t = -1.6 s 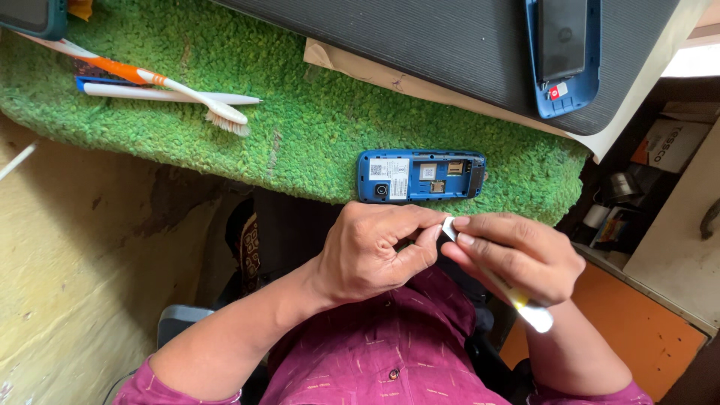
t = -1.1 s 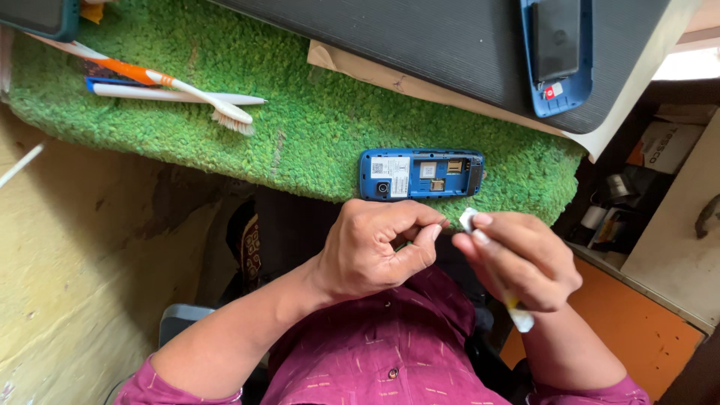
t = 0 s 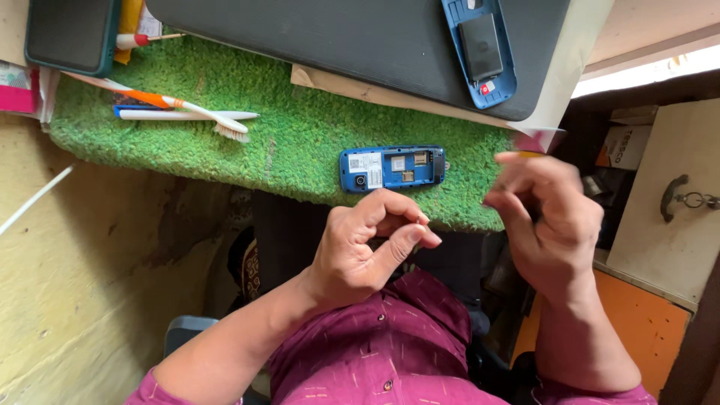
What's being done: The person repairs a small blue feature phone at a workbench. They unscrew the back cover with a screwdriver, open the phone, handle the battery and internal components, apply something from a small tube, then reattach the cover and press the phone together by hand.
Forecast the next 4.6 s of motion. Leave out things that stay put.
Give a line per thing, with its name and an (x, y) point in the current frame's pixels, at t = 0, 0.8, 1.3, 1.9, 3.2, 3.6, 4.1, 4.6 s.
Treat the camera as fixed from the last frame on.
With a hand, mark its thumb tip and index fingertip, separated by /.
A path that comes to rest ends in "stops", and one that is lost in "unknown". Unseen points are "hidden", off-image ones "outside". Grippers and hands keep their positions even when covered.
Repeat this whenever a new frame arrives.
flat metal pry tool with yellow and blue bands: (523, 163) (449, 132) stops
green and black screwdriver: hidden (510, 247) (464, 194) (447, 195) (437, 197) stops
left hand: (417, 231)/(418, 223) (425, 238)/(412, 223) (379, 210)/(377, 144) (376, 202)/(374, 145) (372, 199)/(375, 144) (372, 199)/(375, 144) (372, 200)/(375, 145) (360, 202)/(370, 146)
right hand: (491, 192)/(513, 164) (502, 261)/(513, 237) (457, 194)/(502, 170) (438, 189)/(460, 166) (428, 208)/(458, 181) (448, 194)/(453, 181) (443, 192)/(456, 178) (438, 196)/(463, 178)

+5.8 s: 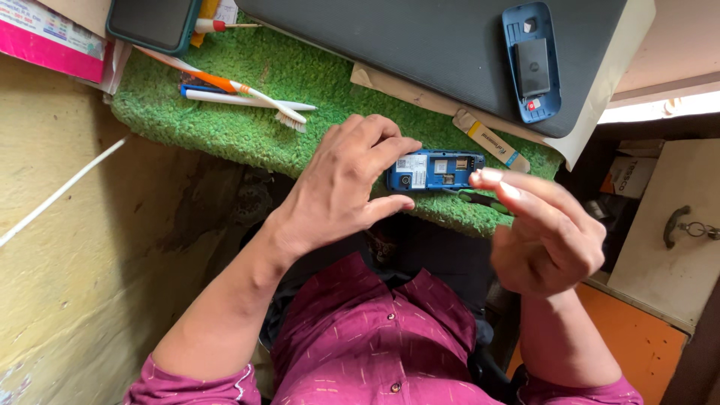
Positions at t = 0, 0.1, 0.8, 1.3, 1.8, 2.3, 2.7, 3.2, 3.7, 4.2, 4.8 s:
blue feature phone: (435, 171) (435, 171) (437, 167) (437, 168) (439, 165) (437, 156) (431, 155) (432, 156) (437, 159) (440, 157) (438, 188)
green and black screwdriver: (481, 199) (480, 200) (484, 193) (482, 194) (484, 192) (480, 187) (489, 179) (502, 181) (621, 154) (537, 164) (538, 192)
left hand: (405, 208)/(414, 146) (412, 206)/(418, 145) (434, 197)/(435, 182) (433, 196)/(434, 180) (424, 187)/(433, 176) (426, 181)/(431, 152) (419, 184)/(423, 136) (430, 183)/(431, 173) (509, 100)/(525, 97) (457, 197)/(452, 127) (441, 215)/(449, 165)
right hand: (494, 210)/(506, 187) (474, 216)/(508, 195) (484, 198)/(503, 180) (478, 202)/(503, 183) (477, 202)/(507, 176) (478, 192)/(507, 174) (498, 180)/(528, 158) (527, 184)/(559, 163) (648, 157)/(691, 137) (545, 160)/(583, 132) (516, 192)/(616, 178)

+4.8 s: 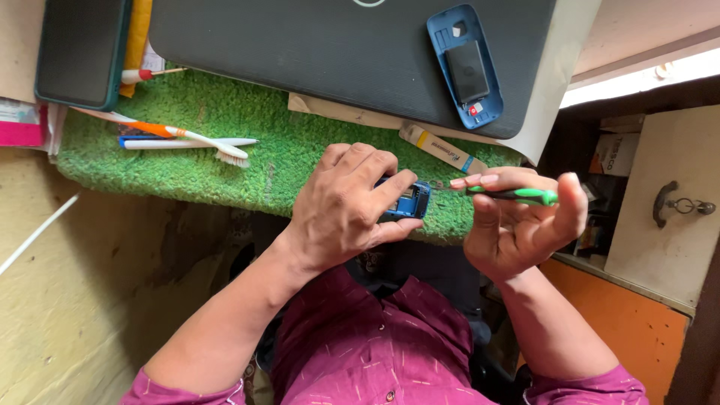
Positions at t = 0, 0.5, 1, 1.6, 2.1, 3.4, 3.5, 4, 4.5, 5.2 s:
green and black screwdriver: (501, 194) (491, 197) (476, 206) (480, 200) (480, 195) (453, 183) (446, 177) (449, 177) hidden hidden
right hand: (482, 194)/(572, 174) (477, 202)/(556, 185) (469, 209)/(511, 200) (476, 214)/(514, 194) (494, 211)/(520, 177) (457, 180)/(462, 158) (434, 188)/(455, 157) (435, 185)/(457, 156) (433, 170)/(433, 155) (448, 172)/(447, 160)

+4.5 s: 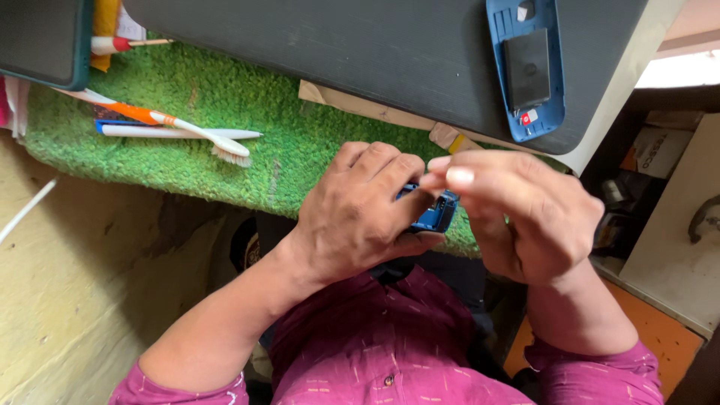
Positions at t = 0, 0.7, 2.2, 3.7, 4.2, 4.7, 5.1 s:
green and black screwdriver: hidden hidden hidden (502, 200) (513, 190) (526, 186) (507, 190)
left hand: (433, 234)/(435, 181) (438, 237)/(447, 173) (436, 237)/(436, 184) (436, 235)/(438, 181) (436, 230)/(434, 177) stops
right hand: (466, 185)/(470, 170) (483, 188)/(484, 175) (453, 183)/(479, 155) (520, 197)/(530, 166) (510, 189)/(543, 151) (511, 181)/(568, 133) (488, 189)/(489, 174)

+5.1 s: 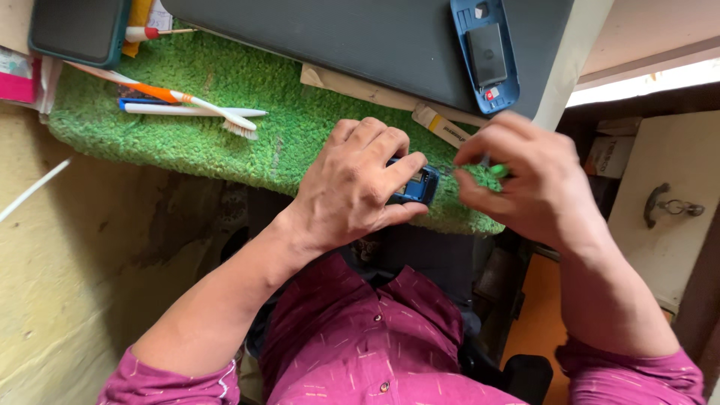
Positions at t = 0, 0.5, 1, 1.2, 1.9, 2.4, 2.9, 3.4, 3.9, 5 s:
blue feature phone: (412, 185) (414, 187) (415, 187) (417, 187) (416, 166) (418, 166) (416, 162) (409, 156) (406, 161) (390, 166)
green and black screwdriver: (481, 171) (468, 176) (453, 179) (456, 182) (492, 190) (498, 178) (474, 184) (457, 174) (512, 161) (387, 121)
left hand: (418, 214)/(419, 159) (419, 215)/(422, 159) (421, 215)/(425, 161) (422, 216)/(425, 160) (418, 170)/(427, 141) (412, 179)/(429, 147) (411, 182)/(426, 144) (408, 178)/(424, 138) (415, 188)/(422, 135) (393, 199)/(405, 148)
right hand: (465, 173)/(465, 158) (452, 183)/(453, 171) (450, 183)/(454, 167) (453, 184)/(456, 168) (463, 169)/(466, 153) (456, 168)/(453, 154) (448, 171)/(458, 163) (440, 167)/(456, 158) (487, 133)/(497, 134) (409, 118)/(385, 59)

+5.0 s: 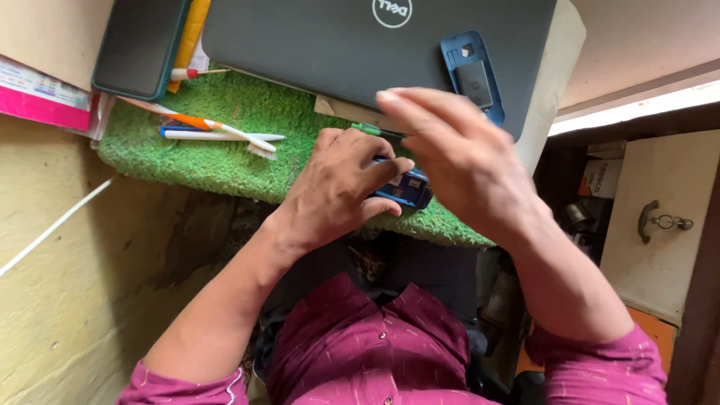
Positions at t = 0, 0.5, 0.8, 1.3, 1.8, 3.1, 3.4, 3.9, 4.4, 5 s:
blue feature phone: (394, 185) (423, 190) (422, 165) (398, 172) (401, 174) (390, 176) (386, 178) (390, 191) (410, 195) (403, 217)
left hand: (397, 215)/(407, 167) (410, 206)/(437, 169) (420, 191)/(380, 107) (410, 211)/(377, 106) (412, 223)/(382, 110) (398, 209)/(375, 124) (384, 191)/(372, 127) (375, 176)/(384, 145) (383, 187)/(390, 143) (377, 184)/(381, 157)
right hand: (410, 139)/(388, 90) (430, 215)/(439, 201) (426, 198)/(451, 191) (408, 220)/(423, 193) (409, 223)/(420, 199) (401, 233)/(411, 205) (401, 232)/(409, 201) (394, 236)/(406, 200) (411, 229)/(437, 184) (414, 237)/(443, 204)

